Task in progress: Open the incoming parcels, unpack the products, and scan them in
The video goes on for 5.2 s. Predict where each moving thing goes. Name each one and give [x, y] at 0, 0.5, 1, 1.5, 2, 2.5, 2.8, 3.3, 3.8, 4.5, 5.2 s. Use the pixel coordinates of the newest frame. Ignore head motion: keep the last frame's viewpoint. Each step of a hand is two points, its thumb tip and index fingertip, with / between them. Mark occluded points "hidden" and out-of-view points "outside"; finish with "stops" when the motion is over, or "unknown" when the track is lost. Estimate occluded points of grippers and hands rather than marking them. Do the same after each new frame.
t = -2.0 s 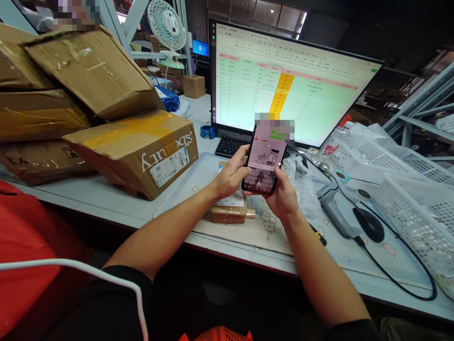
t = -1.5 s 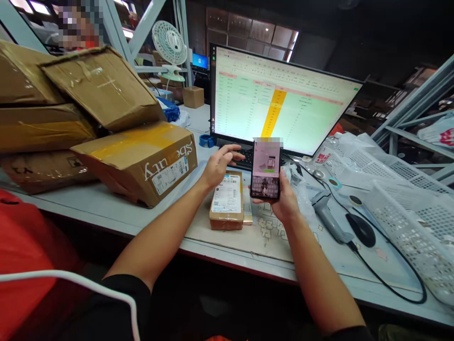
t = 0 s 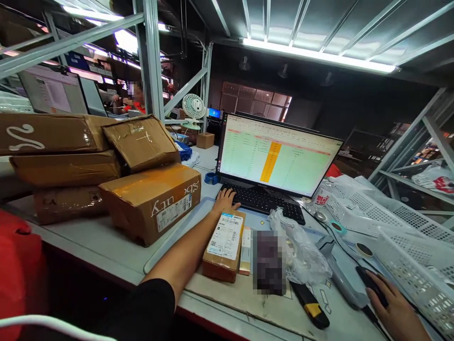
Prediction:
right hand: [368, 288]/[365, 272] [367, 282]/[369, 267] [364, 281]/[364, 269] [361, 279]/[361, 269] [367, 280]/[366, 268] [370, 281]/[369, 271] [370, 281]/[369, 269] [370, 282]/[368, 271] [371, 283]/[370, 272] [371, 282]/[370, 272] [370, 278]/[370, 269]

